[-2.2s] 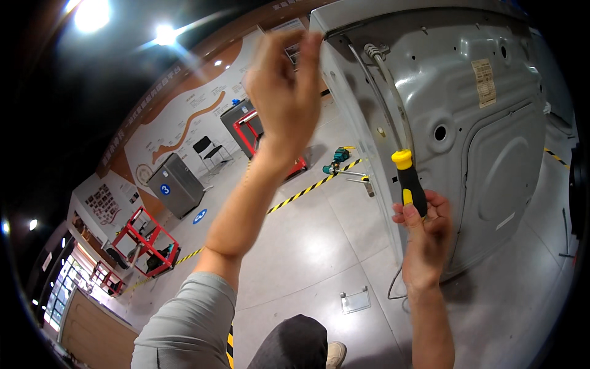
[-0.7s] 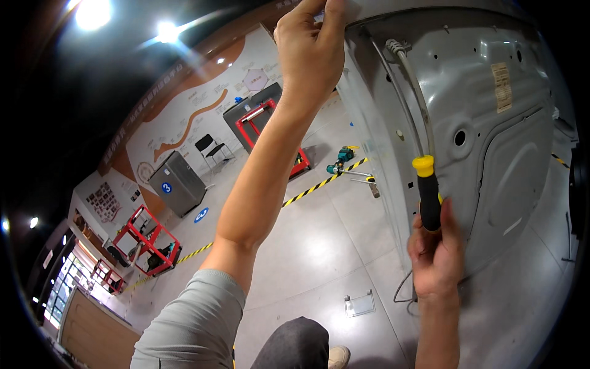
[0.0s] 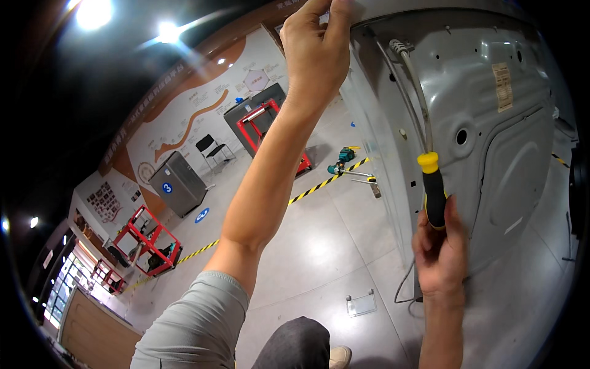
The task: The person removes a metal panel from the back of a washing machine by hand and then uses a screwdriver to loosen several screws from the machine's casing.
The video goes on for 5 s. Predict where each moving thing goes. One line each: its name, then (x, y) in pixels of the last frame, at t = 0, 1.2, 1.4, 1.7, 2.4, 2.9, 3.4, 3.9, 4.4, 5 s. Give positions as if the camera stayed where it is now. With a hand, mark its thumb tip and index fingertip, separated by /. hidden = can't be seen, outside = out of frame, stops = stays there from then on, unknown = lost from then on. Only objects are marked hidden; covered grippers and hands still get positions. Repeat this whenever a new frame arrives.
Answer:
yellow and black screwdriver: (425, 149) (423, 152) (431, 150) (419, 150) (418, 148) (426, 159) (490, 296) hidden hidden hidden
left hand: outside/(355, 12) outside/(351, 13) outside/(350, 15) outside/(352, 16) outside/(350, 16) (336, 2)/(341, 14) (456, 244)/(462, 285) unknown
right hand: (460, 194)/(432, 205) (443, 190)/(432, 195) (429, 188)/(451, 187) (433, 181)/(426, 188) (408, 173)/(427, 167) (421, 194)/(429, 184) (470, 337)/(492, 322) unknown

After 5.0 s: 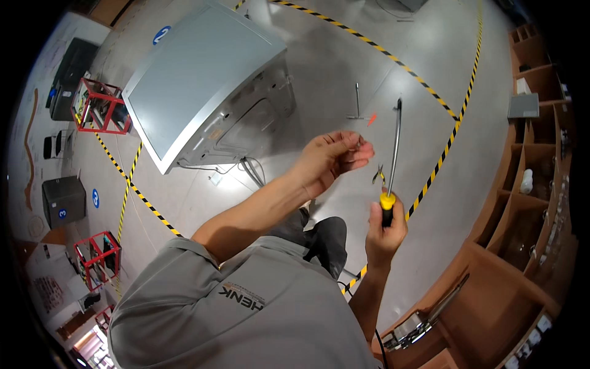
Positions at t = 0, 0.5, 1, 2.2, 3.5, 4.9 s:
yellow and black screwdriver: (391, 180) (408, 130) (410, 100) (335, 129) (282, 76) (283, 67)
small metal screw: (360, 143) (379, 59) (371, 38) (314, 79) (266, 49) (269, 45)
left hand: (354, 137)/(361, 143) (366, 50)/(377, 56) (360, 33)/(368, 41) (282, 87)/(285, 80) (249, 65)/(238, 52) (252, 61)/(239, 54)
right hand: (373, 205)/(382, 196) (410, 152)/(417, 138) (419, 121)/(423, 104) (338, 152)/(336, 141) (286, 85)/(291, 78) (288, 76)/(291, 68)

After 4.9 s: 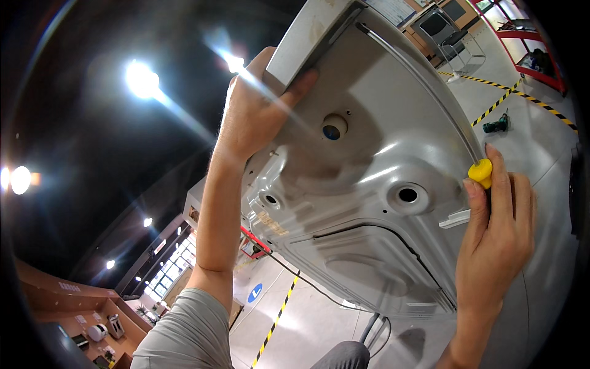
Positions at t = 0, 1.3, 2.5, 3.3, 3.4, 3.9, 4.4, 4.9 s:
yellow and black screwdriver: (464, 140) (461, 132) (453, 106) (441, 102) (443, 102) (445, 103) (450, 147) (488, 222)
right hand: (476, 183)/(494, 152) (459, 151)/(479, 155) (442, 109)/(453, 130) (427, 89)/(438, 116) (424, 80)/(437, 108) (416, 78)/(435, 99) (406, 70)/(415, 103) (482, 150)/(469, 181)

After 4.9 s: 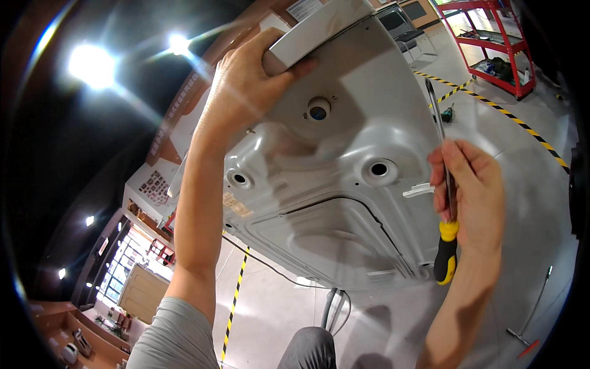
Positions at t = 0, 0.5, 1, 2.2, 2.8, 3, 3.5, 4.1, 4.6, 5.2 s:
yellow and black screwdriver: (450, 189) (488, 223) (473, 210) (440, 229) (419, 306) (431, 312) (422, 313) (416, 312) (415, 309) (418, 307)
left hand: (303, 66)/(291, 40) (312, 58)/(297, 33) (318, 61)/(296, 42) unknown
right hand: (445, 138)/(432, 160) (502, 179)/(487, 189) (454, 181)/(461, 172) (424, 190)/(421, 209) (412, 323)/(417, 308) (414, 354)/(427, 333) (421, 348)/(428, 332) (411, 341)/(417, 328) (411, 339)/(420, 324) (417, 335)/(423, 324)

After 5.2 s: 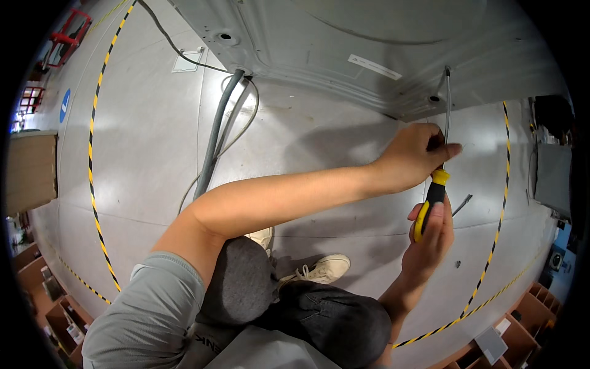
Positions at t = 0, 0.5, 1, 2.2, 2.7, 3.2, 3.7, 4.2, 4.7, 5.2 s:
yellow and black screwdriver: (443, 161) (437, 160) (440, 162) (431, 157) (435, 161) (427, 157) (424, 156) (429, 152) (408, 153) (414, 152)
left hand: (459, 148)/(439, 159) (456, 143)/(440, 172) (455, 141)/(443, 160) (447, 131)/(442, 146) (448, 135)/(443, 143) (443, 133)/(436, 136) (439, 121)/(437, 125) (441, 102)/(436, 112) (444, 96)/(440, 101) (445, 91)/(444, 97)
right hand: (441, 206)/(432, 186) (445, 205)/(412, 191) (439, 209)/(429, 195) (432, 198)/(409, 188) (427, 193)/(413, 189) (429, 182)/(413, 172) (437, 164)/(415, 157) (434, 146)/(419, 149) (423, 157)/(399, 157) (425, 157)/(404, 156)

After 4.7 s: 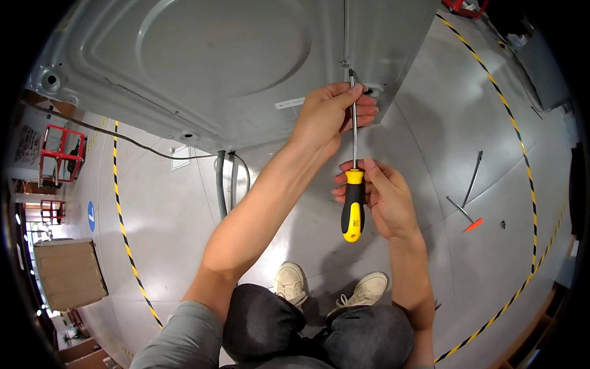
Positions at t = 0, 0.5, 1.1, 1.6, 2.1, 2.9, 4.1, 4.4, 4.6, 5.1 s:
yellow and black screwdriver: (355, 159) (360, 155) (360, 159) (372, 155) (382, 150) (378, 152) (358, 161) (380, 191) (389, 193) (245, 177)
left hand: (360, 87)/(363, 93) (357, 82)/(364, 87) (355, 83)/(361, 87) (357, 78)/(367, 83) (377, 97)/(372, 116) (371, 93)/(377, 108) (339, 64)/(350, 69) (338, 181)/(335, 183) (316, 226)/(313, 221) (212, 154)/(234, 148)
right hand: (368, 155)/(349, 167) (371, 153)/(353, 163) (371, 153)/(354, 164) (377, 148)/(363, 155) (381, 131)/(378, 137) (372, 133)/(369, 142) (351, 139)/(356, 146) (379, 186)/(376, 190) (390, 182)/(383, 188) (232, 162)/(230, 172)

